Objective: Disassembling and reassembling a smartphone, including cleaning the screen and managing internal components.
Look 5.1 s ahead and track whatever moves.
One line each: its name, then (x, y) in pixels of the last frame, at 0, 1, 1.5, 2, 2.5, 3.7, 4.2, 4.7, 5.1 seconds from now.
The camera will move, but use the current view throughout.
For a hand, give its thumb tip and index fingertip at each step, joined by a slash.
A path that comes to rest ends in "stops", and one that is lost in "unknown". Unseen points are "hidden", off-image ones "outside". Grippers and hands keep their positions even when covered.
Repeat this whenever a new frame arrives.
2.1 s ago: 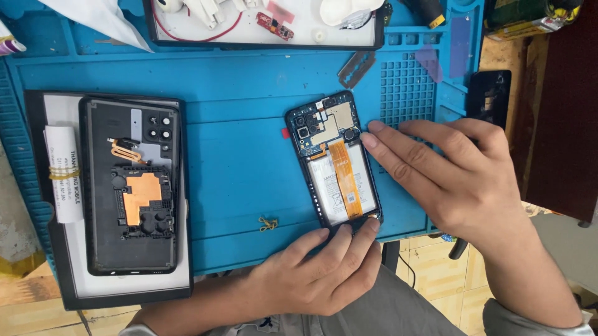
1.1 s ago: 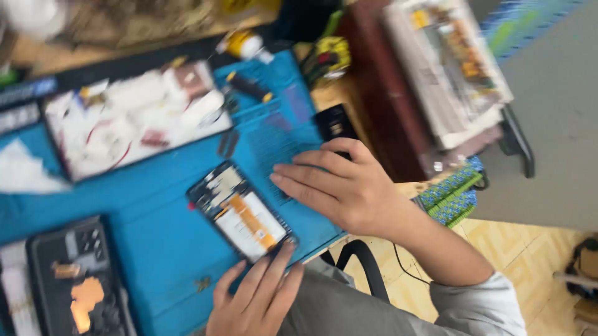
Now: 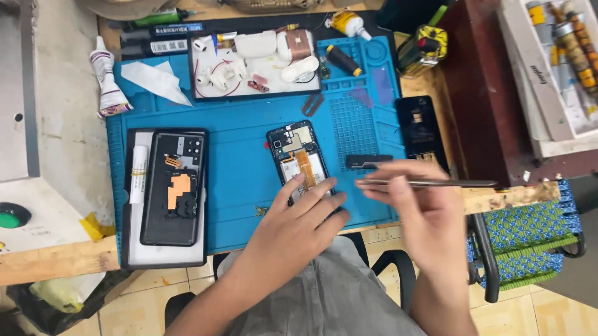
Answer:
opened smartphone with exposed battery: (300, 166) (288, 163) (288, 161) (287, 161) (290, 164) (293, 171) stops
metal tweezers: (425, 183) (352, 168) (335, 178) (336, 201) (338, 229) outside hidden hidden hidden
left hand: (330, 220)/(343, 216) (312, 212)/(306, 196) (309, 208)/(306, 196) (307, 205)/(305, 189) (312, 210)/(306, 191) (305, 246)/(300, 220) unknown
right hand: (394, 178)/(380, 168) (324, 149)/(324, 148) (314, 159)/(312, 154) (315, 180)/(315, 170) (320, 205)/(319, 197) (576, 160)/(519, 206) (362, 232)/(364, 228) (321, 252)/(327, 244) (362, 195)/(360, 189)

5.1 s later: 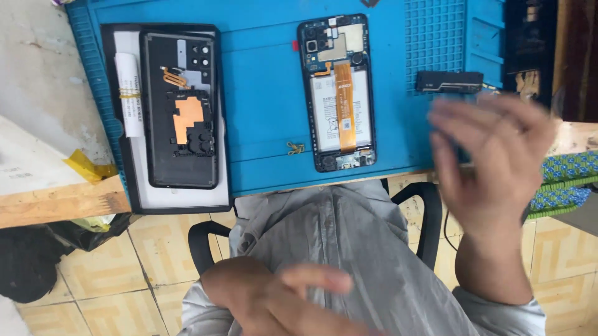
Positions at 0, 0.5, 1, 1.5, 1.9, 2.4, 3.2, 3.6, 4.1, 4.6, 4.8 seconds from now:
opened smartphone with exposed battery: (337, 93) (337, 93) (337, 93) (337, 93) (337, 93) (337, 93) (337, 93) (337, 93) (337, 93) (328, 86) (365, 103)
narrow black speaker module: (449, 82) (445, 80) (335, 158) (340, 155) (338, 150) (336, 153) (335, 155) (335, 155) hidden hidden hidden
black motherboard cover with copper foil: (191, 123) (191, 123) (191, 123) (191, 123) (191, 123) (191, 123) (191, 123) (191, 123) (177, 108) (121, 196) (281, 158)
left hand: (307, 297)/(349, 279) (277, 221)/(284, 201) (315, 186)/(282, 162) (319, 176)/(284, 156) (325, 174)/(323, 159) (359, 190)/(350, 160) (332, 202)/(328, 176) (201, 167)/(191, 123) (162, 149)/(179, 117) (72, 205)/(131, 183) (295, 158)/(284, 136)
right hand: (433, 125)/(433, 116) (451, 90)/(461, 63) (366, 167)/(349, 143) (366, 170)/(339, 149) (366, 167)/(341, 148) (363, 187)/(366, 166) (353, 197)/(362, 176) (334, 196)/(345, 173) (289, 135)/(334, 75) (302, 119)/(360, 36) (348, 140)/(399, 41)

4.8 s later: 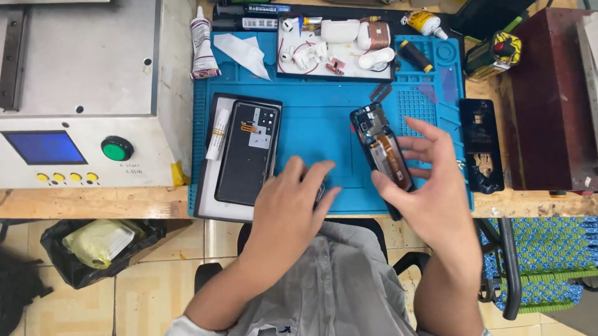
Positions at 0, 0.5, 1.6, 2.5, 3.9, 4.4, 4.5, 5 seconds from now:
opened smartphone with exposed battery: (383, 159) (374, 178) (382, 177) stops
black motherboard cover with copper foil: (318, 193) (290, 166) (356, 177) (348, 173) (349, 170) (349, 174) stops
left hand: (333, 188)/(328, 172) (313, 153)/(300, 128) (349, 206)/(334, 173) (344, 196)/(332, 174) (346, 190)/(345, 156) (353, 187)/(343, 165) (361, 195)/(342, 172) (352, 198)/(339, 170)
right hand: (373, 177)/(406, 122) (389, 210)/(370, 149) (354, 154)/(346, 151) (347, 150)/(341, 145) (353, 171)/(349, 149) (361, 185)/(356, 167) (360, 188)/(356, 173) (366, 189)/(358, 173)

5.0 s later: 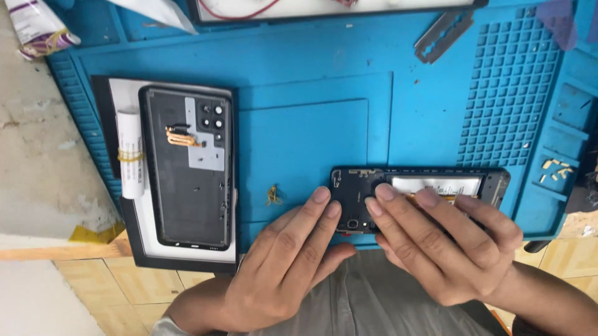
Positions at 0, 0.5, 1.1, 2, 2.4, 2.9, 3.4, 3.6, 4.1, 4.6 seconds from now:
opened smartphone with exposed battery: (418, 199) (418, 199) (418, 199) (418, 199) (400, 198) (402, 200) (415, 177) (398, 172) (347, 139) (342, 149)
narrow black speaker module: hidden hidden hidden hidden hidden hidden (483, 224) (443, 240) (398, 226) (358, 214)
black motherboard cover with copper foil: (357, 200) (357, 204) (357, 205) (355, 210) (353, 199) (350, 202) (361, 157) (364, 133) (346, 87) (332, 86)
left hand: (356, 254)/(337, 209) (346, 255)/(338, 225) (342, 265)/(338, 250) (328, 273)/(341, 256) (318, 271)/(328, 275) (328, 265)/(316, 269) (320, 294)/(310, 295) (261, 292)/(239, 303) (218, 235)/(211, 222) (216, 219)/(211, 208)
right hand: (380, 239)/(370, 202) (379, 252)/(373, 213) (379, 262)/(369, 222) (347, 269)/(337, 214) (363, 258)/(335, 211) (411, 261)/(410, 205) (409, 243)/(481, 225) (377, 235)/(461, 240) (319, 173)/(387, 191) unknown

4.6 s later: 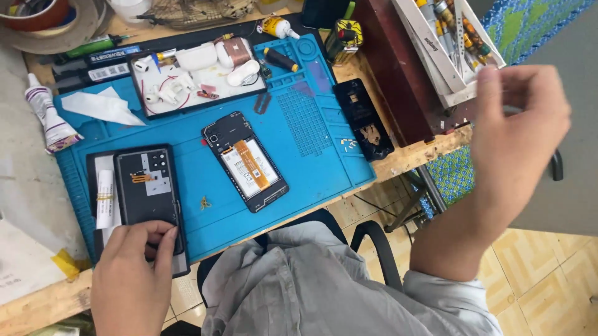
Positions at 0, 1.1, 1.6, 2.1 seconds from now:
orange-brown patterned screwdriver: (472, 37) (516, 9) (473, 14) (468, 8)
left hand: (173, 237)/(169, 232) (164, 240)/(160, 226) (224, 246)/(225, 245) (292, 233)/(293, 228)
right hand: (487, 66)/(491, 80) (516, 17)/(519, 12) (479, 25)/(478, 16) (484, 17)/(480, 17)

